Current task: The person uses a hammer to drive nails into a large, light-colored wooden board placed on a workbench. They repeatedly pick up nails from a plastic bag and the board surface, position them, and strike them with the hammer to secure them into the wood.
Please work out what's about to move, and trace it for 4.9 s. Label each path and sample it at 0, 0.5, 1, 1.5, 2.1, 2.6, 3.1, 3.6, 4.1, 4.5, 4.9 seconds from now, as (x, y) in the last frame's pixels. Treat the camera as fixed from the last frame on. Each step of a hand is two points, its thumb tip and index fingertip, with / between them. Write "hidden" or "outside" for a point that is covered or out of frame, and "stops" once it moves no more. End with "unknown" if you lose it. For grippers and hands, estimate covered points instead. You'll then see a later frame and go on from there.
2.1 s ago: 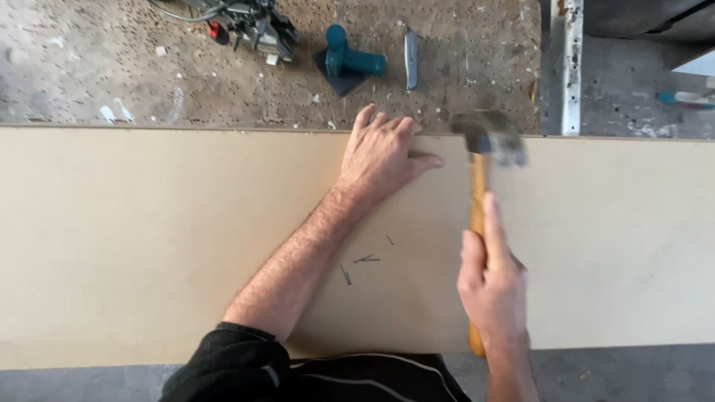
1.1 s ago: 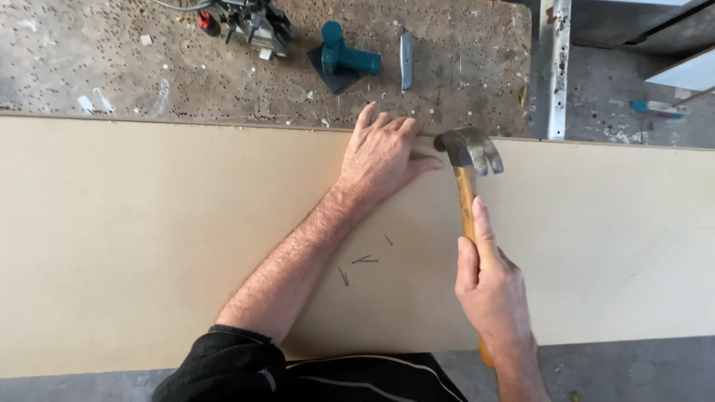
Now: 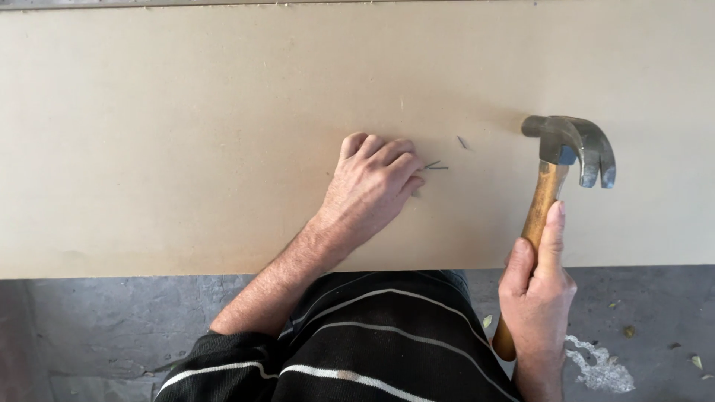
claw hammer with wooden handle: (544, 203) (532, 198) (532, 184) (510, 205) (546, 217) (525, 201) (498, 169) (481, 137) (492, 145) (496, 150) (526, 165)
small steel nail: (437, 169) (437, 169) (404, 182) (394, 181) (435, 58) (457, 39) (442, 54) stops
left hand: (418, 182)/(414, 169) (378, 140)/(389, 132) (386, 182)/(395, 173) (375, 201)/(389, 188) (430, 61)/(429, 51) (448, 42)/(449, 37) (435, 55)/(435, 49) (431, 61)/(434, 54) (428, 63)/(430, 57) (429, 67)/(427, 57) (434, 106)/(397, 56)
right hand: (521, 243)/(563, 204) (517, 234)/(553, 194) (515, 221)/(549, 181) (498, 235)/(527, 195) (525, 245)/(543, 209) (512, 237)/(529, 196) (482, 214)/(507, 168) (465, 187)/(501, 130) (473, 200)/(502, 149) (475, 204)/(507, 153) (496, 213)/(538, 162)

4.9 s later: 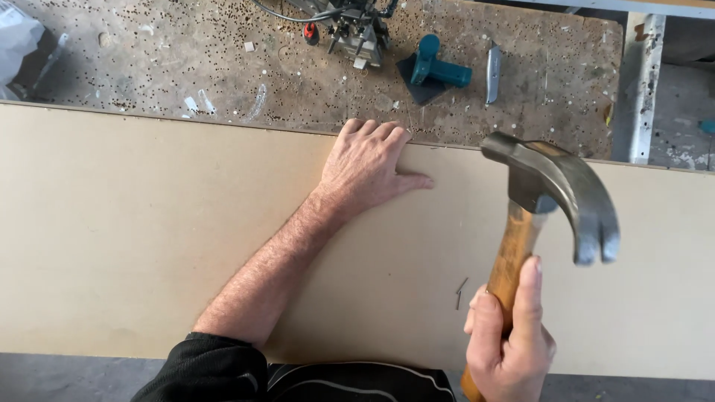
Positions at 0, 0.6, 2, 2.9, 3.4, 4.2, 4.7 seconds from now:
claw hammer with wooden handle: (513, 255) (460, 226) (476, 235) (531, 245) (615, 329) (593, 326) (563, 310)
small steel nail: hidden hidden hidden hidden (459, 260) (449, 226) (432, 218)
left hand: (431, 188)/(399, 142) (428, 191)/(397, 148) (422, 189)/(390, 150) (439, 152)/(417, 113) (440, 253)/(451, 254) (445, 226)/(444, 220) (415, 221)/(425, 214)
right hand: (486, 295)/(523, 254) (458, 262)/(489, 228) (458, 275)/(485, 232) (518, 281)/(550, 232) (580, 352)/(599, 330) (565, 352)/(582, 324) (541, 333)/(545, 305)

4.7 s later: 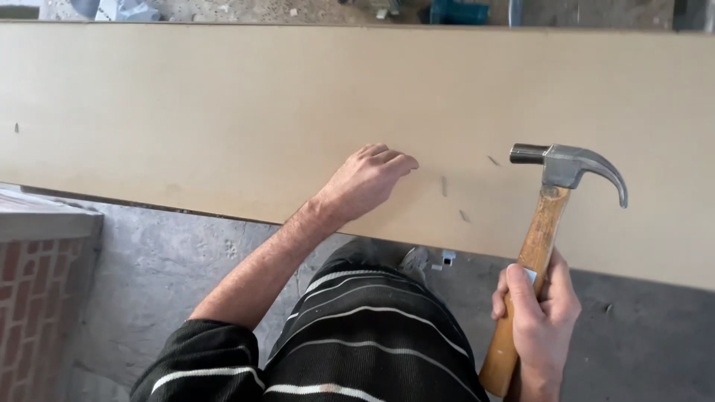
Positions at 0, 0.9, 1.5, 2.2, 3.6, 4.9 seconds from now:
claw hammer with wooden handle: (540, 243) (467, 218) (426, 175) (419, 144) (402, 135) (419, 150)
small steel nail: (414, 168) (360, 64) (365, 70) (363, 74) stops
left hand: (399, 172)/(409, 165) (358, 64)/(357, 62) (360, 73)/(360, 69) (359, 82)/(360, 76) (370, 112)/(346, 77) (368, 106)/(340, 70)
right hand: (516, 265)/(524, 242) (447, 256)/(453, 238) (416, 221)/(427, 198) (412, 206)/(431, 163) (400, 192)/(413, 151) (414, 210)/(433, 173)

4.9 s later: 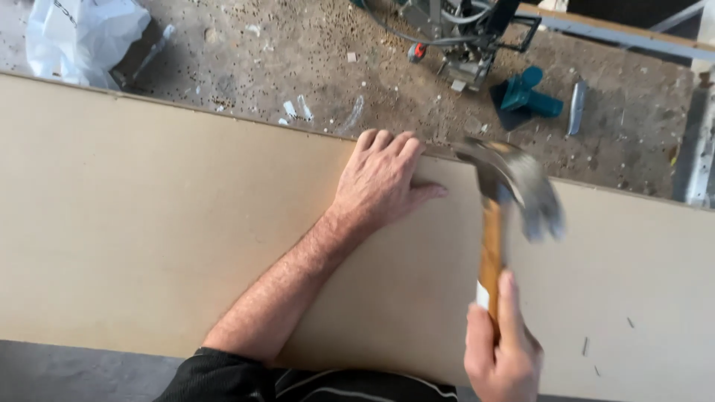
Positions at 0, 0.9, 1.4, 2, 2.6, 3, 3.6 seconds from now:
claw hammer with wooden handle: (492, 246) (489, 237) (467, 235) (483, 248) (497, 302) (469, 331) (482, 330)
small steel nail: (584, 346) (584, 346) (584, 346) (584, 346) (584, 346) (584, 346) (530, 239)
left hand: (444, 189)/(418, 144) (443, 191)/(415, 145) (442, 195)/(415, 148) (444, 196)/(419, 151) (499, 222)/(510, 172) (533, 247)/(542, 244) (496, 225)/(507, 222)
right hand: (480, 308)/(507, 276) (478, 298)/(506, 262) (469, 297)/(491, 256) (477, 308)/(501, 266) (489, 353)/(519, 316) (469, 367)/(484, 359) (463, 366)/(478, 364)

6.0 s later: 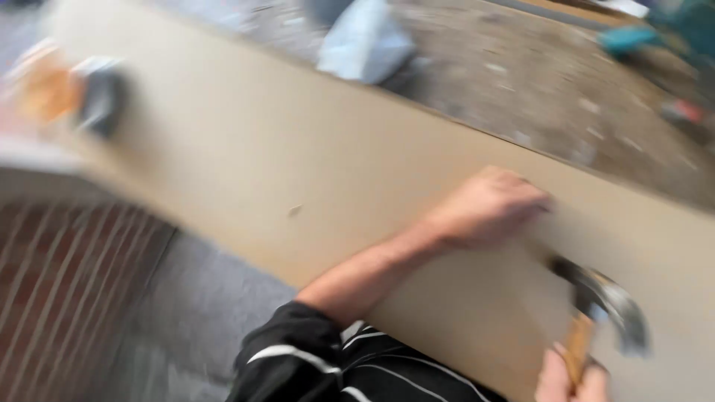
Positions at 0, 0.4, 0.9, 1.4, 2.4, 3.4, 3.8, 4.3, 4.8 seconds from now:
claw hammer with wooden handle: hidden (532, 368) outside outside outside outside outside outside outside
left hand: (535, 218)/(540, 211) (510, 245)/(514, 239) (668, 373)/(677, 370) outside outside outside outside outside outside

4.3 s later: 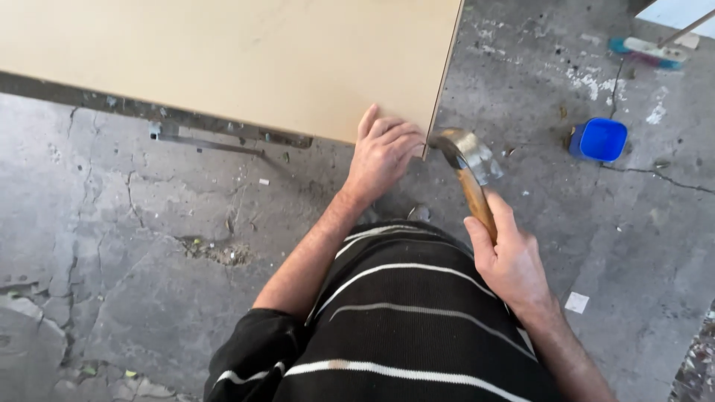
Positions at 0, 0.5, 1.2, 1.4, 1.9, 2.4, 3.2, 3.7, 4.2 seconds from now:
claw hammer with wooden handle: (475, 198) (467, 197) (471, 199) (463, 200) (473, 200) (482, 207) (463, 216) (460, 196) (485, 216)
left hand: (415, 151)/(420, 141) (411, 149)/(416, 139) (412, 150)/(416, 141) (411, 150)/(415, 140) (416, 155)/(416, 140) (417, 158)/(390, 122) stops
right hand: (470, 226)/(489, 195) (464, 219)/(481, 184) (465, 222)/(482, 185) (462, 219)/(480, 184) (465, 221)/(481, 187) (475, 228)/(493, 192) (463, 233)/(477, 201) (459, 220)/(472, 194) (466, 221)/(478, 201)

